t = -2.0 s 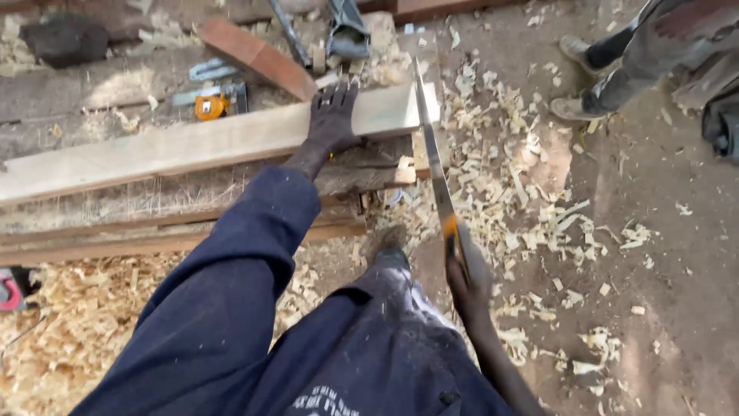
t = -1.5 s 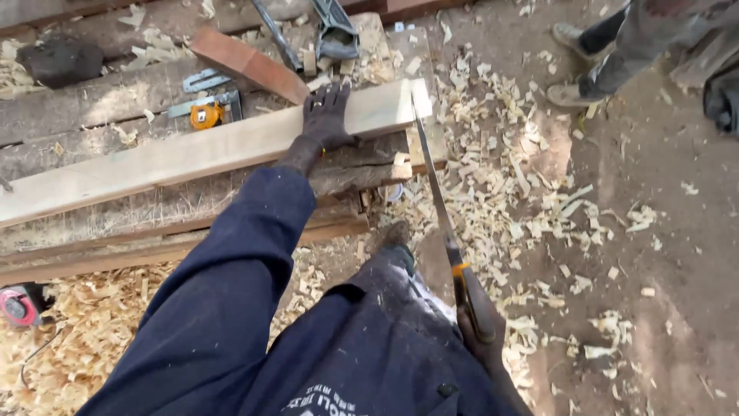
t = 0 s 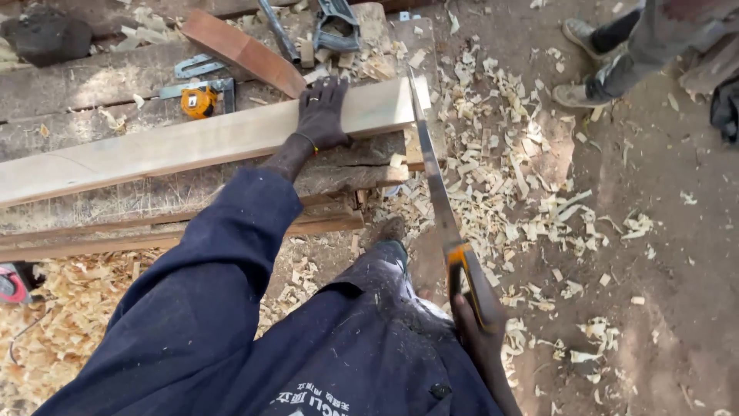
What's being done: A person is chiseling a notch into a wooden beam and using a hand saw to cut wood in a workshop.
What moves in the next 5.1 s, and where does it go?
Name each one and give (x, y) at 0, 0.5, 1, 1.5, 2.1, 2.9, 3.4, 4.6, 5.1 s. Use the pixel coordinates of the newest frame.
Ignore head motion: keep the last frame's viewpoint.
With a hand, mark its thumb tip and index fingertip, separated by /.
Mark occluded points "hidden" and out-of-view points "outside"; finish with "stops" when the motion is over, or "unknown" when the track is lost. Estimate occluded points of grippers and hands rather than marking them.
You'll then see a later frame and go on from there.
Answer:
hand saw with orange and black handle: (447, 217) (429, 11) outside outside outside stops
long pale wooden beam: (214, 140) (187, 142) (152, 141) (177, 149) stops
reddish wooden club mallet: (244, 52) (244, 52) (244, 52) (244, 52) (232, 47) (395, 66) (517, 73) (625, 129) (506, 111)
flat slotted metal chisel blade: (199, 66) (199, 66) (199, 66) (199, 66) (200, 56) (205, 50) outside (463, 65) (449, 85)
left hand: (355, 144)/(346, 76) (350, 130)/(345, 76) (350, 135)/(344, 88) (198, 71)/(193, 61) (188, 63)/(192, 56) (189, 64)/(189, 69) outside (482, 70)/(481, 72) (473, 82)/(477, 81)
right hand: (458, 293)/(462, 304) (423, 71)/(431, 83) (270, 21)/outside (271, 26)/outside (266, 93)/(263, 46) (392, 121)/(419, 89) (461, 150)/(477, 136) (573, 161)/(573, 166) (475, 160)/(504, 162)

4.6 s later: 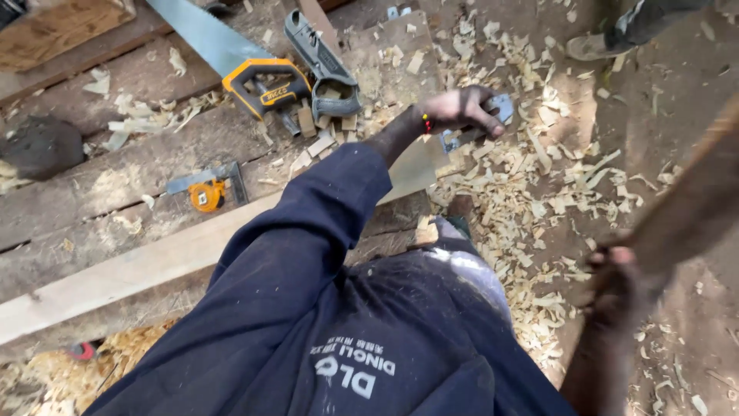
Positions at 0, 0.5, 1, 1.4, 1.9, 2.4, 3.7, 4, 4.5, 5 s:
reddish wooden club mallet: (687, 214) (534, 161) (517, 161) (648, 141) (500, 176) (500, 169) (534, 176) (623, 154) (493, 195) (511, 178)
flat slotted metal chisel blade: (479, 121) (464, 134) (456, 130) (460, 132) (448, 141) (440, 130) (450, 152) (455, 150) (436, 169) (426, 158)
left hand: (503, 130)/(501, 124) (493, 132)/(496, 125) (489, 138)/(481, 132) (486, 142)/(477, 134) (482, 147)/(474, 135) (461, 135)/(457, 132) (482, 159)/(475, 147) (479, 167)/(472, 153) (471, 169)/(464, 158) (460, 171)/(454, 162)
right hand: (626, 245)/(624, 241) (508, 225)/(538, 213) (497, 222)/(525, 218) (542, 224)/(560, 212) (493, 233)/(509, 224) (484, 240)/(504, 227) (514, 236)/(542, 226) (506, 230)/(517, 236) (489, 252)/(506, 231) (496, 247)/(518, 226)

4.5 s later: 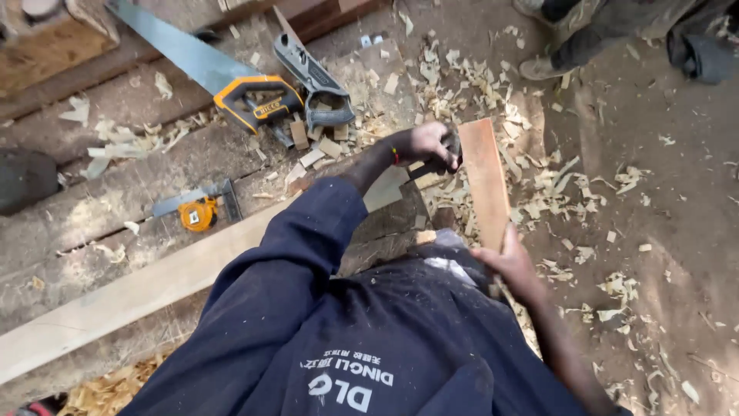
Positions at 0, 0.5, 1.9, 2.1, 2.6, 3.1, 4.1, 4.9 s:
reddish wooden club mallet: (486, 187) (501, 170) hidden (481, 160) (474, 168) (523, 151) (475, 177) (462, 169)
flat slotted metal chisel blade: (433, 164) (424, 154) (425, 144) (418, 148) (414, 145) (423, 116) (411, 167) (399, 157)
left hand: (464, 162)/(456, 154) (455, 165)/(448, 158) (452, 147)/(445, 136) (444, 148)/(446, 143) (440, 160)/(432, 147) (444, 129)/(435, 120) (438, 171)/(434, 163) (431, 146)/(429, 138)

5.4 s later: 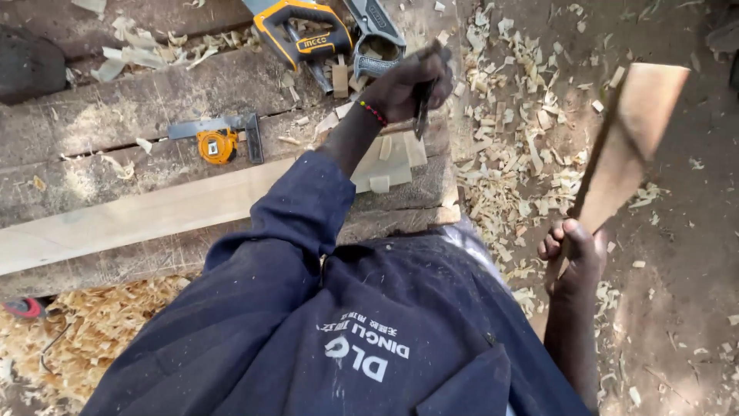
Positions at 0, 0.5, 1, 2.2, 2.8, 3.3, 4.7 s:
hand saw with orange and black handle: (293, 23) (293, 23) (293, 23) (293, 23) (293, 23) (293, 23) (522, 146)
long pale wooden beam: (185, 207) (185, 207) (185, 207) (185, 207) (185, 207) (185, 207) (214, 214)
reddish wooden club mallet: (621, 148) (616, 126) (510, 151) (603, 119) (497, 165) (489, 112) (211, 99)
flat slotted metal chisel blade: (426, 95) (448, 130) (442, 134) (410, 122) (412, 127) (270, 53) (168, 118)
left hand: (452, 80)/(446, 76) (477, 141)/(471, 128) (470, 138)/(467, 122) (424, 133)/(423, 131) (419, 137)/(423, 131) (260, 31)/(263, 33) (408, 175)/(415, 138)
right hand: (570, 220)/(568, 224) (530, 212)/(539, 216) (499, 232)/(507, 221) (525, 219)/(558, 195) (477, 244)/(522, 224) (474, 210)/(518, 176) (523, 197)/(521, 225)

